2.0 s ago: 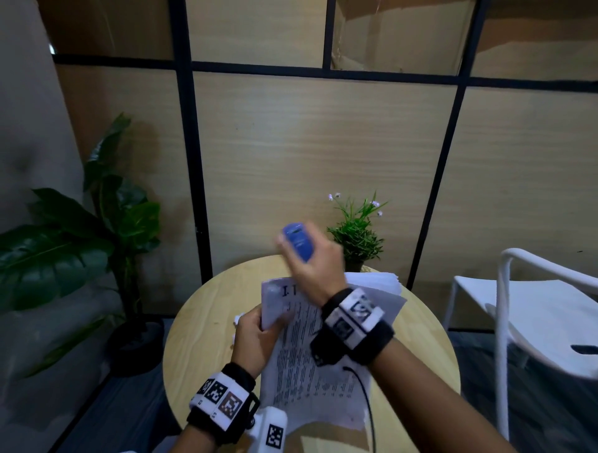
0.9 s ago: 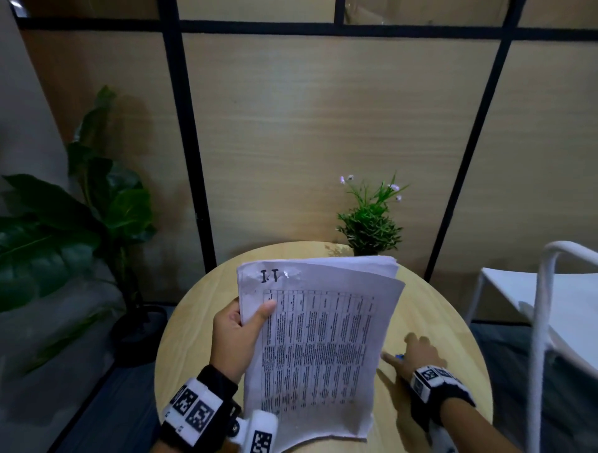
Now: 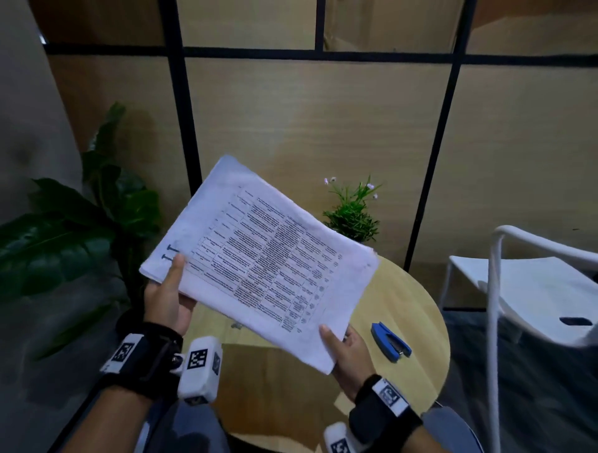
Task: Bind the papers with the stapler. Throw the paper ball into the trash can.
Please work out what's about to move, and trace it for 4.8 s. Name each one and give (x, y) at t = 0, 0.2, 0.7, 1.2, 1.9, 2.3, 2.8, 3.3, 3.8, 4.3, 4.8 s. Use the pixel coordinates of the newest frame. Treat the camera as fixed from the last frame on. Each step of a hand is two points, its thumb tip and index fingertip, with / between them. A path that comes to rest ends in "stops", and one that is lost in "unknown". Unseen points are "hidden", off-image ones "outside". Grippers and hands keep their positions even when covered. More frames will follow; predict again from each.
stack of printed papers: (263, 260) (288, 269) (292, 277) (288, 277) (295, 260) (294, 253) stops
crumpled paper balls: hidden hidden (291, 337) (291, 337) (291, 337) (291, 337) (291, 337) (295, 338) (294, 319) (303, 328) (288, 314)
crumpled paper balls: hidden hidden (321, 332) (321, 332) (321, 332) (321, 332) (321, 332) (327, 322) (309, 328) (328, 323) (315, 314)
left hand: (184, 255)/(186, 243) (207, 274)/(210, 271) (242, 275)/(242, 276) (247, 263)/(248, 267) (254, 261)/(247, 257) (260, 280)/(263, 279) (294, 353)/(287, 334) (297, 342)/(293, 338) (291, 327)/(294, 314) (296, 331)/(301, 321) (286, 319)/(287, 311)
right hand: (317, 323)/(317, 318) (352, 307)/(348, 304) (349, 281)/(350, 286) (330, 268)/(332, 272) (338, 265)/(336, 264) (336, 296)/(334, 295) (311, 344)/(328, 323) (322, 334)/(326, 319) (297, 344)/(306, 321) (320, 331)/(324, 323) (317, 324)/(315, 314)

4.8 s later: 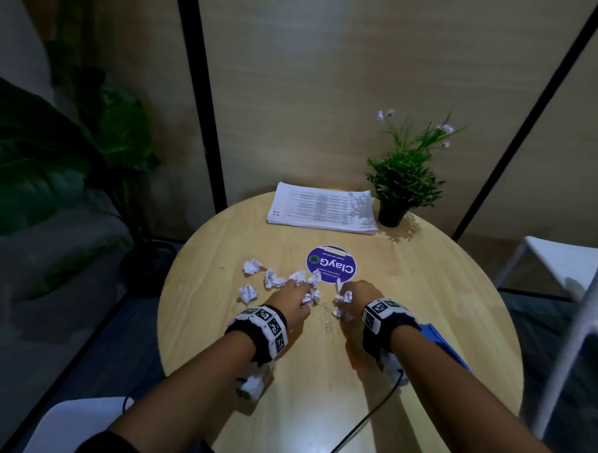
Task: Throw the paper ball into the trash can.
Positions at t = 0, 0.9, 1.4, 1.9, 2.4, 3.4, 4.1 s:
crumpled paper balls: (309, 297) (30, 421) outside outside outside hidden hidden
crumpled paper balls: (343, 298) (137, 357) (26, 447) (67, 446) hidden hidden hidden
left hand: (306, 304)/(307, 291) (49, 425)/(54, 410) outside outside (6, 445)/(35, 443) (254, 302)/(252, 288) (255, 276)/(251, 261)
right hand: (345, 314)/(342, 298) (139, 366)/(131, 372) outside outside/(78, 450) (61, 433)/(77, 421) (308, 308)/(311, 293) (315, 302)/(313, 279)

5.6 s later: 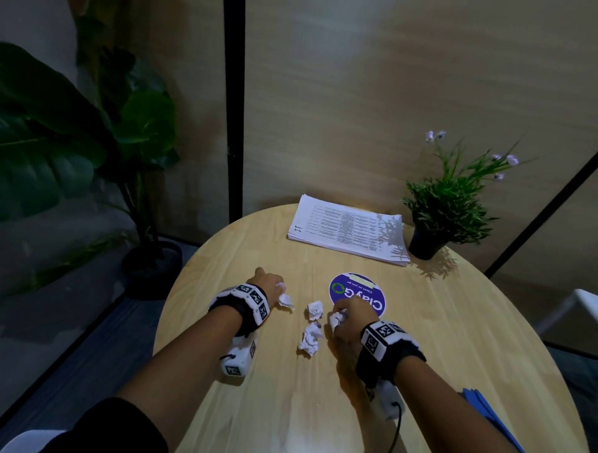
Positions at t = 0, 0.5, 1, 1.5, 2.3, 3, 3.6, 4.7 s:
crumpled paper ball: hidden (221, 294) outside outside hidden hidden hidden hidden
crumpled paper ball: (285, 300) (235, 308) outside outside hidden hidden hidden hidden
crumpled paper ball: (336, 319) (306, 329) (71, 415) hidden hidden hidden hidden hidden
crumpled paper ball: (315, 310) (315, 310) (315, 310) (315, 310) (315, 310) (315, 310) (318, 310) (35, 397)
crumpled paper ball: (310, 339) (310, 339) (310, 339) (310, 339) (310, 339) (306, 338) (346, 352) (89, 395)
left hand: (274, 284)/(275, 290) (227, 292)/(206, 305) outside outside outside/(36, 441) (256, 329)/(262, 325) (314, 319)/(317, 299) (42, 402)/(41, 393)
right hand: (334, 323)/(332, 317) (305, 339)/(303, 334) (62, 439)/(53, 432) outside (54, 407)/(46, 407) (296, 338)/(299, 319) (327, 363)/(330, 363) (78, 416)/(85, 390)

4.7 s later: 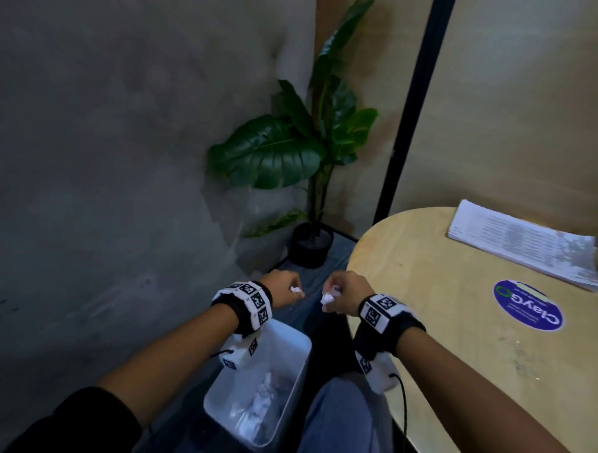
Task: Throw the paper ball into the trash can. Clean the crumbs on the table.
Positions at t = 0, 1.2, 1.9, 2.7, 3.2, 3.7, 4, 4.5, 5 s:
small crumbs: (523, 369) (523, 369) (523, 369) (523, 369) (523, 369) (523, 369) (523, 369) (538, 396) (548, 407)
left hand: (303, 293)/(297, 290) (321, 310)/(321, 304) (421, 337)/(399, 289) (514, 403)/(505, 340) (493, 375)/(471, 316) (508, 426)/(493, 355) (508, 406)/(483, 338) (528, 391)/(513, 338) (556, 448)/(530, 389)
right hand: (324, 307)/(329, 293) (327, 306)/(324, 304) (556, 392)/outside (504, 380)/(509, 343) (527, 353)/(537, 331) (507, 399)/(500, 363) (556, 382)/(555, 353) (520, 420)/(527, 374) (515, 430)/(521, 379)

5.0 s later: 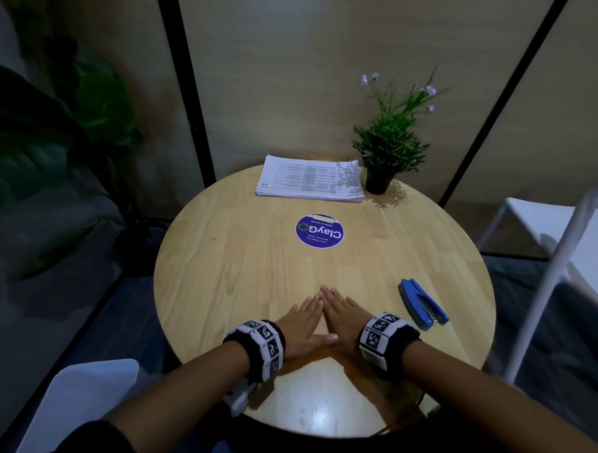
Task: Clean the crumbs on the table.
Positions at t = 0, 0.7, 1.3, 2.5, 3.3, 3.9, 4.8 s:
blue stapler: (423, 303) (423, 303) (415, 295) (431, 289) stops
small crumbs: (314, 313) (312, 328) (333, 334) (333, 334) (333, 334) (332, 333) (323, 333)
left hand: (336, 336)/(322, 299) (325, 357)/(305, 303) (307, 323)/(305, 306) (310, 333)/(309, 358) (269, 332)/(250, 308) (347, 364)/(312, 313) (307, 319)/(320, 305)
right hand: (318, 337)/(318, 294) (312, 341)/(311, 304) (418, 314)/(419, 291) (352, 351)/(344, 363) (373, 318)/(370, 298) (342, 351)/(335, 302) (330, 337)/(316, 325)

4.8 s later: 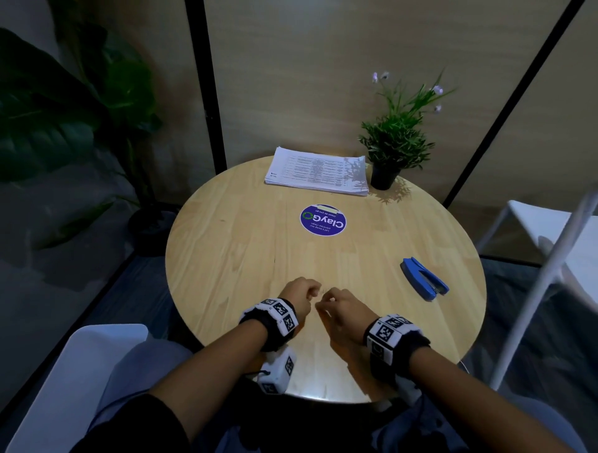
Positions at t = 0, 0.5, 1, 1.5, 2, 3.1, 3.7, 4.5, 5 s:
small crumbs: (318, 300) (325, 294) (313, 292) (324, 299) (353, 291) (368, 293) (373, 296) (265, 290) outside
left hand: (305, 297)/(318, 286) (312, 292)/(323, 284) (300, 293)/(311, 277) (306, 301)/(311, 288) (334, 300)/(337, 290) (350, 304)/(346, 298) (347, 305)/(346, 304) (256, 269)/(256, 269) (62, 327)/(57, 325)
right hand: (325, 314)/(313, 303) (334, 296)/(332, 297) (320, 301)/(313, 293) (330, 298)/(330, 298) (357, 292)/(354, 290) (365, 291)/(361, 292) (369, 294)/(367, 295) (289, 279)/(287, 277) (88, 314)/(86, 312)

